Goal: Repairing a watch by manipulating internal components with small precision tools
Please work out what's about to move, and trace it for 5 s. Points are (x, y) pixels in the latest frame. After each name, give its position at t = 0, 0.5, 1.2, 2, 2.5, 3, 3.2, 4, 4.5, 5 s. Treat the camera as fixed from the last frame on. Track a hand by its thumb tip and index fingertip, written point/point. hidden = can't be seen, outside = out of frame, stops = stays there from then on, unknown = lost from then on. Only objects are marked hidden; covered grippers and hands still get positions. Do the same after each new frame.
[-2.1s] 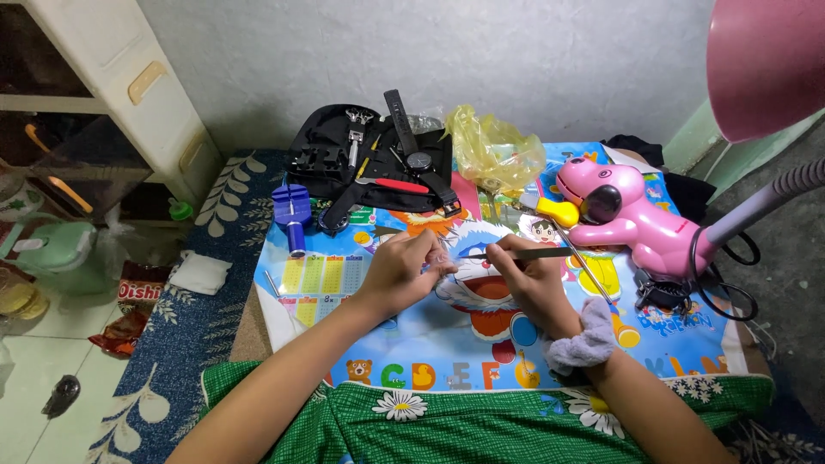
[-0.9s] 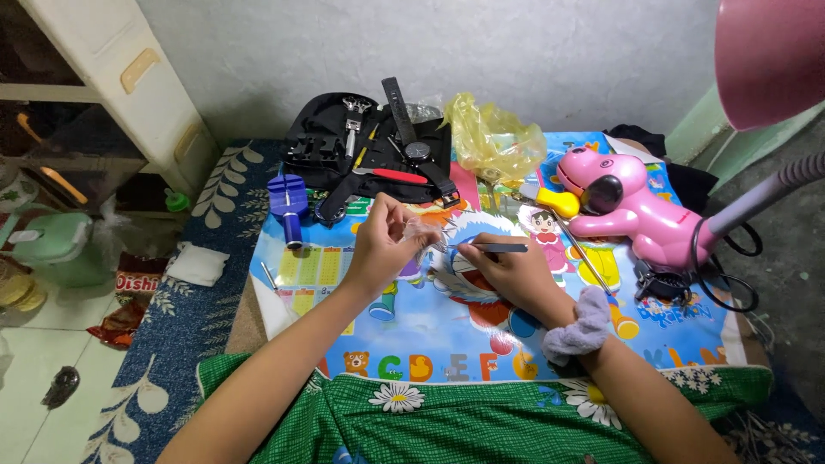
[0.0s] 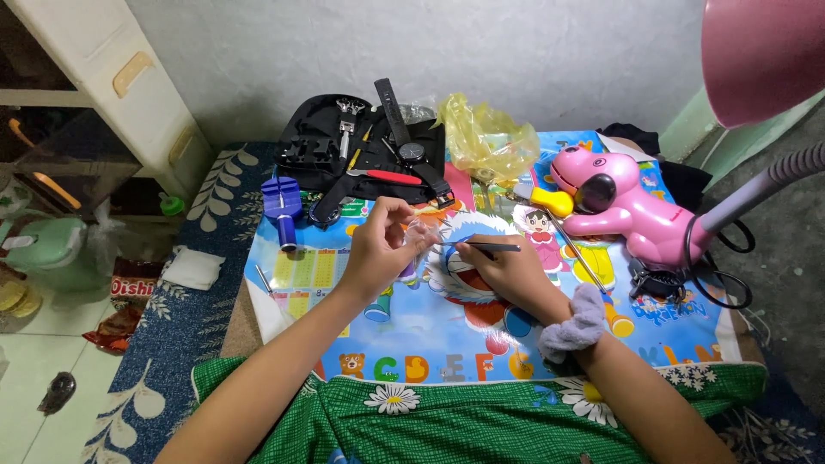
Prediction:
metal tweezers: (480, 246) (494, 240) (501, 261) (476, 251) (476, 254) (483, 249) (501, 239) (516, 236) (484, 252) (522, 243)
small clear plastic parts bag: (420, 236) (422, 234) (434, 245) (414, 228) (412, 227) (413, 228) (415, 230) (428, 243) (431, 248) (438, 264)
left hand: (433, 239)/(411, 218) (434, 240)/(414, 218) (439, 256)/(430, 225) (430, 232)/(403, 211) (431, 230)/(405, 210) (432, 234)/(407, 212) (433, 234)/(411, 213) (441, 251)/(427, 216) (445, 256)/(426, 213) (451, 283)/(443, 215)
right hand: (463, 239)/(460, 258) (474, 233)/(469, 258) (474, 249)/(475, 268) (455, 245)/(460, 266) (457, 252)/(459, 269) (461, 245)/(460, 266) (475, 233)/(472, 261) (492, 226)/(480, 252) (461, 247)/(465, 270) (498, 230)/(483, 260)

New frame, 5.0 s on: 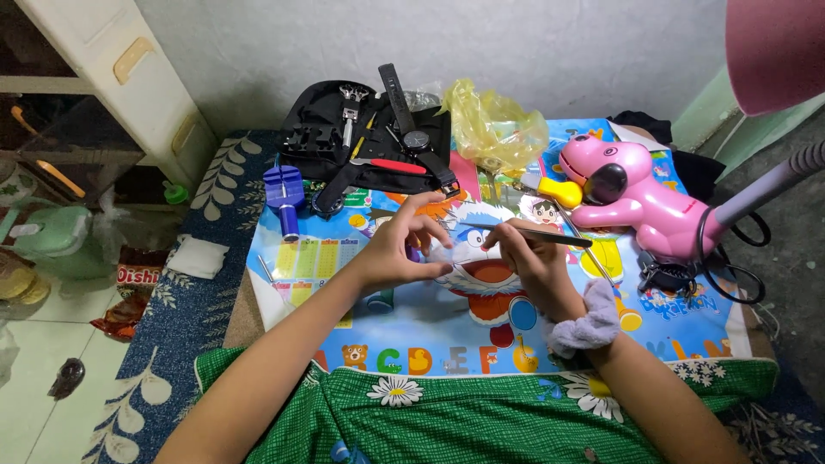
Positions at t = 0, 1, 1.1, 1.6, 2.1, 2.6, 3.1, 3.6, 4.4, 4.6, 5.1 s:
metal tweezers: (526, 233) (527, 231) (527, 224) (484, 235) (481, 236) (490, 226) (505, 230) (525, 232) (507, 236) (507, 242) (503, 256)
small clear plastic parts bag: (440, 254) (435, 248) (429, 235) (407, 206) (414, 215) (415, 216) (429, 231) stops
left hand: (453, 274)/(445, 204) (444, 256)/(443, 214) (440, 245)/(432, 203) (414, 212)/(389, 180) (424, 221)/(399, 185) (426, 222)/(402, 185) (438, 239)/(423, 193) stops
right hand: (502, 219)/(486, 251) (499, 221)/(490, 251) (499, 214)/(489, 241) (459, 230)/(459, 245) (462, 231)/(459, 247) (469, 223)/(465, 248) (481, 229)/(468, 241) (487, 241)/(489, 264) (478, 241)/(493, 269) (477, 249)/(483, 271) (479, 254)/(479, 272)

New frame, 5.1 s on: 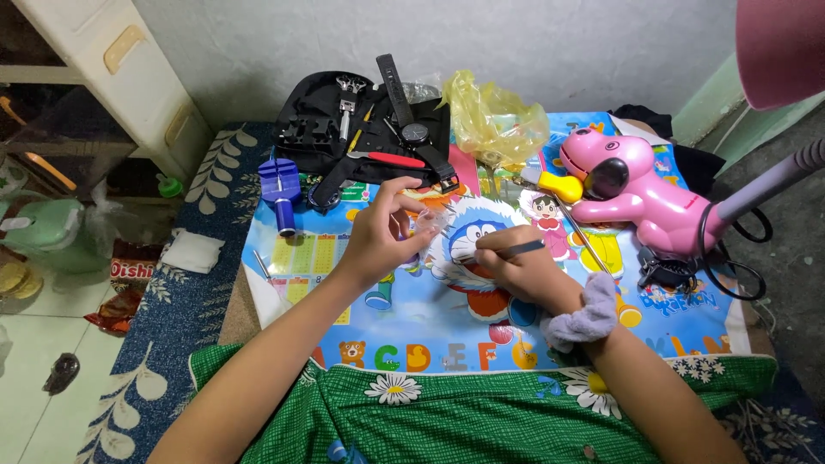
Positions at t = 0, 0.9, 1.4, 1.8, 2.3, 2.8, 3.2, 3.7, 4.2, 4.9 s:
metal tweezers: (505, 253) (497, 251) (500, 246) (506, 232) (503, 231) (500, 232) (497, 233) (498, 232) (502, 229) (496, 183)
small clear plastic parts bag: (428, 222) (431, 233) (430, 243) (433, 251) (439, 258) (440, 264) (440, 266) (441, 268) (443, 268) (442, 258)
left hand: (435, 232)/(420, 187) (439, 242)/(429, 191) (439, 248)/(442, 204) (445, 257)/(453, 222) (450, 267)/(463, 229) (452, 276)/(469, 231) (453, 278)/(472, 239) (451, 277)/(474, 243) (454, 277)/(470, 223) (449, 273)/(452, 204)
right hand: (481, 251)/(480, 268) (475, 238)/(476, 257) (474, 231)/(474, 265) (482, 226)/(492, 263) (478, 233)/(496, 264) (475, 240)/(498, 263) (472, 244)/(497, 266) (473, 245)/(498, 264) (471, 237)/(493, 263) (470, 173)/(471, 189)

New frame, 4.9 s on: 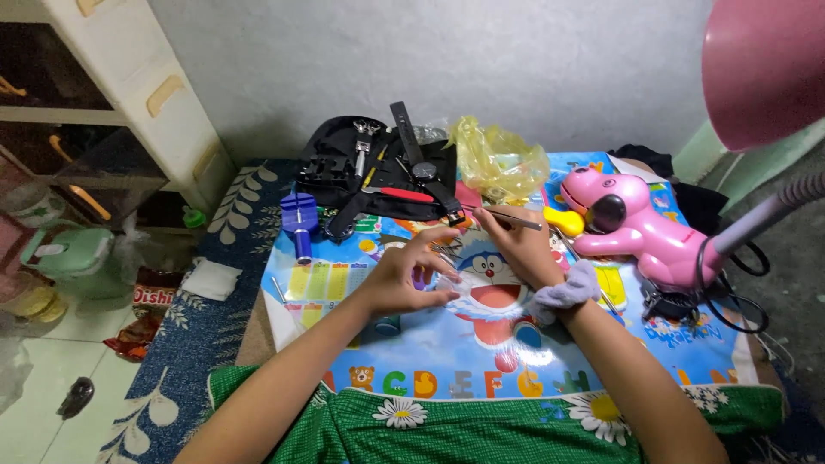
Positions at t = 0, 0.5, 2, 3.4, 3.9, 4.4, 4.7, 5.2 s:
metal tweezers: (500, 217) (494, 212) (497, 211) (497, 212) (510, 214) (506, 217) (487, 221) (481, 225)
small clear plastic parts bag: (449, 286) (455, 291) (452, 299) (450, 285) (453, 291) (451, 286) (444, 271) (428, 244)
left hand: (455, 301)/(458, 235) (464, 304)/(459, 276) (454, 311)/(457, 294) (454, 296)/(453, 283) (455, 302)/(455, 289) (453, 297)/(451, 286) (447, 285)/(446, 273) (435, 253)/(430, 244)
right hand: (475, 207)/(476, 222) (475, 204)/(474, 196) (478, 203)/(475, 199) (475, 205)/(474, 211) (483, 204)/(481, 216) (478, 209)/(476, 222) (465, 218)/(461, 221) (459, 223)/(457, 223)

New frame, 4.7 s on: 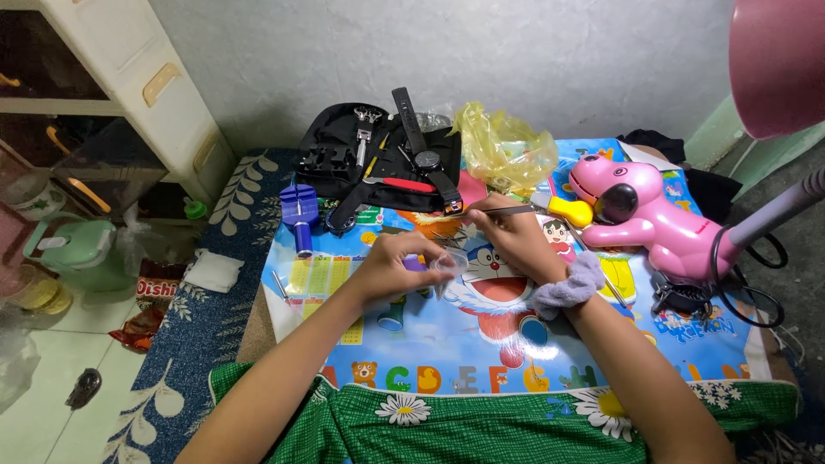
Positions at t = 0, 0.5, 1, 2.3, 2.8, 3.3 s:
small clear plastic parts bag: (449, 264) (431, 236) (431, 237) (406, 217) stops
left hand: (452, 279)/(451, 266) (439, 245)/(433, 236) (438, 244)/(430, 233) (411, 215)/(404, 213) stops
right hand: (470, 209)/(465, 213) (463, 214)/(462, 214) (463, 217)/(462, 218) (469, 218)/(468, 226) (462, 229)/(459, 230) (463, 230)/(457, 233)

